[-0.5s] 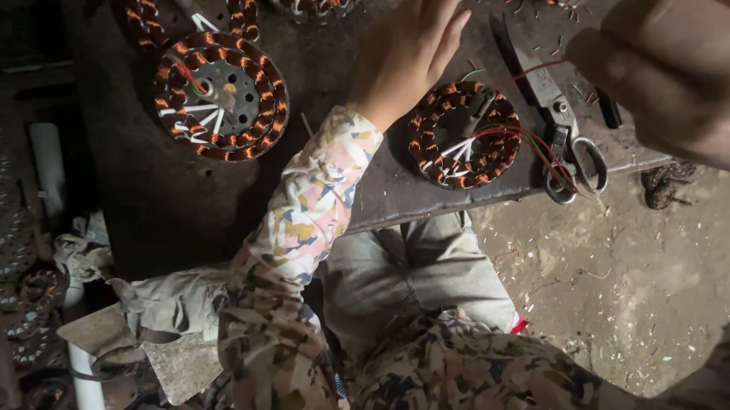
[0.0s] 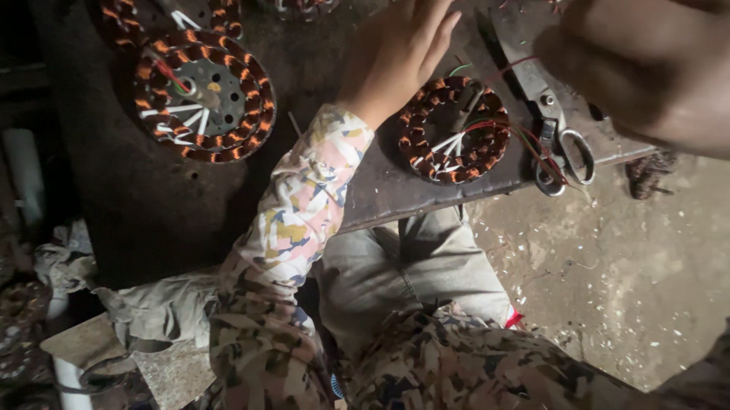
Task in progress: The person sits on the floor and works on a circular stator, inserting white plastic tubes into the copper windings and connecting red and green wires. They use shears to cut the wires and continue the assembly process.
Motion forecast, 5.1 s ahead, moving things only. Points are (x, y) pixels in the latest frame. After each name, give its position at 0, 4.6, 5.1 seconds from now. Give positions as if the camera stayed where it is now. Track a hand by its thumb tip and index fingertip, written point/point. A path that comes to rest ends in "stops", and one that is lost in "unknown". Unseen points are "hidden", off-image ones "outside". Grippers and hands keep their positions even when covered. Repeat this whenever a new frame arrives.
copper-wound stator with shaft and leads: (454, 130) (434, 139) (445, 137)
left hand: (453, 19)/outside (420, 172)/(431, 141) (423, 169)/(432, 145)

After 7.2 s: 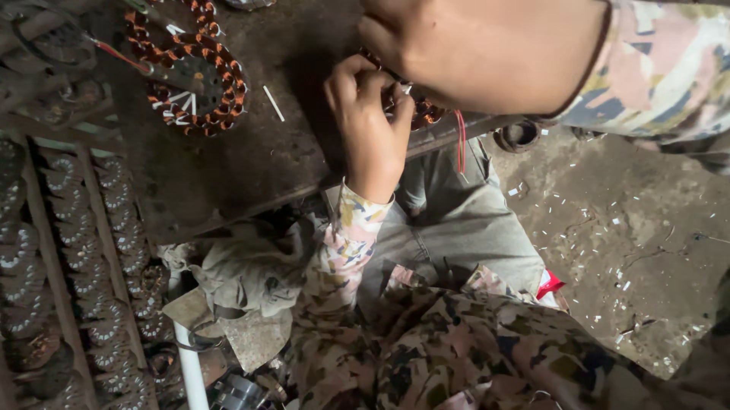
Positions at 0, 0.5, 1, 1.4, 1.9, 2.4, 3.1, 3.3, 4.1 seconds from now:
copper-wound stator with shaft and leads: (408, 82) (412, 73) (414, 65) (407, 72) (414, 65) (422, 50) (415, 45) stops
long red wire: hidden hidden hidden hidden hidden (488, 58) (474, 76) (473, 79) (503, 76)
left hand: (403, 93)/(393, 85) (416, 95)/(401, 84) (419, 89)/(405, 78) (419, 101)/(400, 88) (411, 104)/(397, 90) (397, 89)/(390, 76) (402, 89)/(391, 73) (396, 89)/(390, 79) (400, 101)/(402, 75)

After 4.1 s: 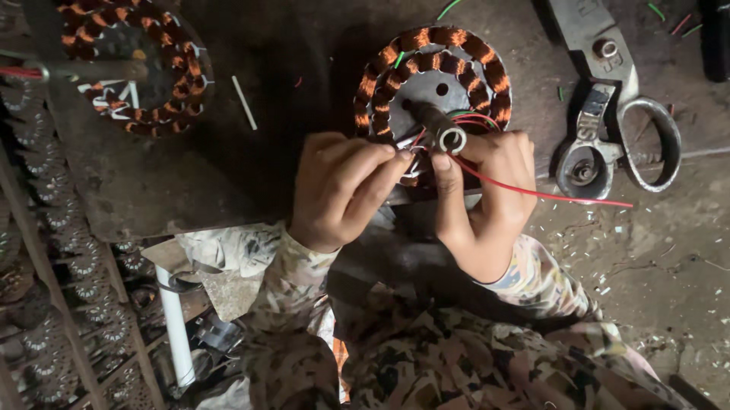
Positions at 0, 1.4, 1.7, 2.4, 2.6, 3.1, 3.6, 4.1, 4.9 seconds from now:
long red wire: (530, 194) (493, 157) (492, 167) (500, 147) (496, 140) (508, 139) (498, 132) (501, 132) (498, 126)
left hand: (398, 171)/(405, 154) (401, 134)/(389, 103) (379, 144)/(390, 126) (411, 154)/(401, 140) (407, 145)/(406, 146) (384, 171)/(400, 146) (398, 144)/(403, 150) (375, 167)/(396, 144) (376, 166)/(392, 139)
right hand: (442, 152)/(453, 149) (418, 160)/(417, 143) (416, 162)/(419, 148) (423, 158)/(424, 142) (422, 160)/(423, 144) (423, 160)/(426, 141) (419, 159)/(420, 143) (423, 154)/(423, 140) (429, 149)/(427, 137)

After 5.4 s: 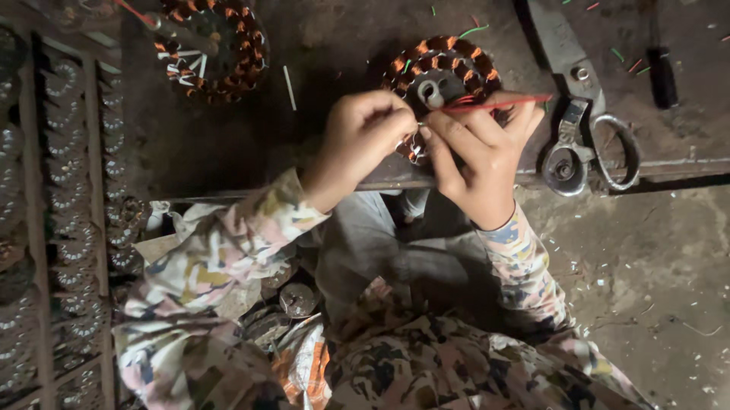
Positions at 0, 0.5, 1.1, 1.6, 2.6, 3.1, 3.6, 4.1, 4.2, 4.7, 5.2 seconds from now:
copper-wound stator with shaft and leads: (440, 98) (438, 99) (442, 94) (438, 97) (437, 96) (445, 89) (425, 109) (443, 91) stops
long red wire: (490, 105) (495, 96) (498, 95) (500, 96) (506, 89) (472, 131) (459, 138) (456, 56) (458, 56) (452, 75) (448, 77)
left hand: (416, 116)/(417, 122) (399, 144)/(412, 118) (405, 122)/(404, 103) (395, 137)/(409, 112) (399, 137)/(410, 115) (415, 80)/(416, 88) (407, 79)/(409, 73) (416, 100)/(414, 76) (415, 100)/(414, 86) (419, 102)/(419, 94) (418, 93)/(421, 84)
right hand: (431, 133)/(430, 119) (431, 132)/(432, 117) (432, 127)/(434, 114) (430, 129)/(432, 116) (428, 127)/(432, 116) (429, 135)/(442, 109) (433, 113)/(425, 98) (495, 17)/(476, 35) (508, 21)/(482, 35) (517, 36)/(494, 44) (530, 55)/(489, 55)

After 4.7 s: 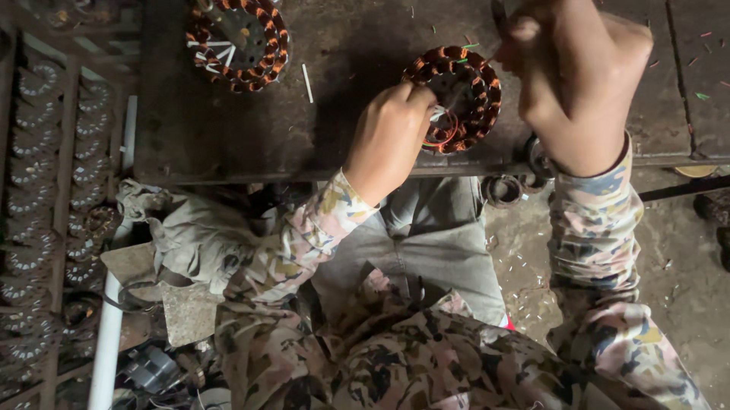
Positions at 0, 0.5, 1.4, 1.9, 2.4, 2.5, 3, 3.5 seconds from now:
copper-wound stator with shaft and leads: (451, 99) (454, 98) (454, 96) (461, 98) (467, 82) (465, 87) (465, 91) (464, 93)
left hand: (430, 109)/(430, 102) (429, 100)/(432, 92) (438, 95)/(442, 72) (445, 99)/(448, 72) (464, 100)/(447, 69) (468, 115)/(437, 78) (464, 119)/(439, 86) (464, 108)/(439, 74)
right hand: (550, 29)/(532, 34) (562, 42)/(531, 40) (575, 1)/(554, 20) (478, 73)/(482, 57) (553, 60)/(561, 51) (552, 62)/(561, 59) (558, 49)/(555, 42) (565, 49)/(553, 47)

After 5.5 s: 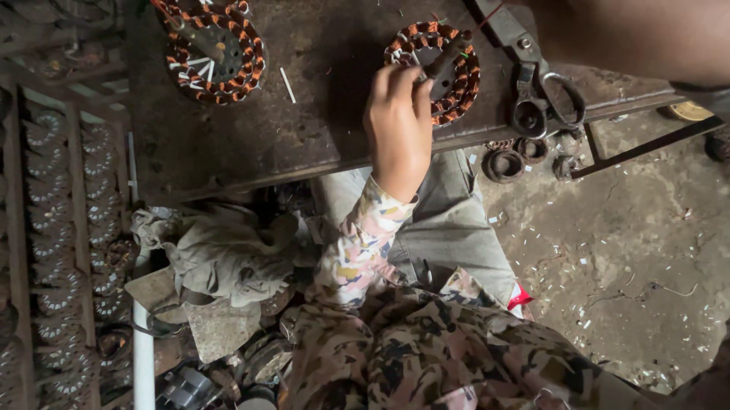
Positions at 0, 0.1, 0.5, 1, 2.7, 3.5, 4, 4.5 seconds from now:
copper-wound stator with shaft and leads: (432, 74) (432, 73) (435, 75) (435, 77) (429, 81) (428, 81) (420, 80) (411, 79)
long red wire: hidden hidden (488, 14) (489, 16) hidden (545, 19) hidden hidden
left hand: (424, 82)/(418, 67) (424, 81)/(421, 63) (428, 86)/(416, 46) (427, 86)/(419, 48) (416, 93)/(408, 64) (408, 104)/(396, 84) (388, 96)/(387, 88) (399, 92)/(400, 74)

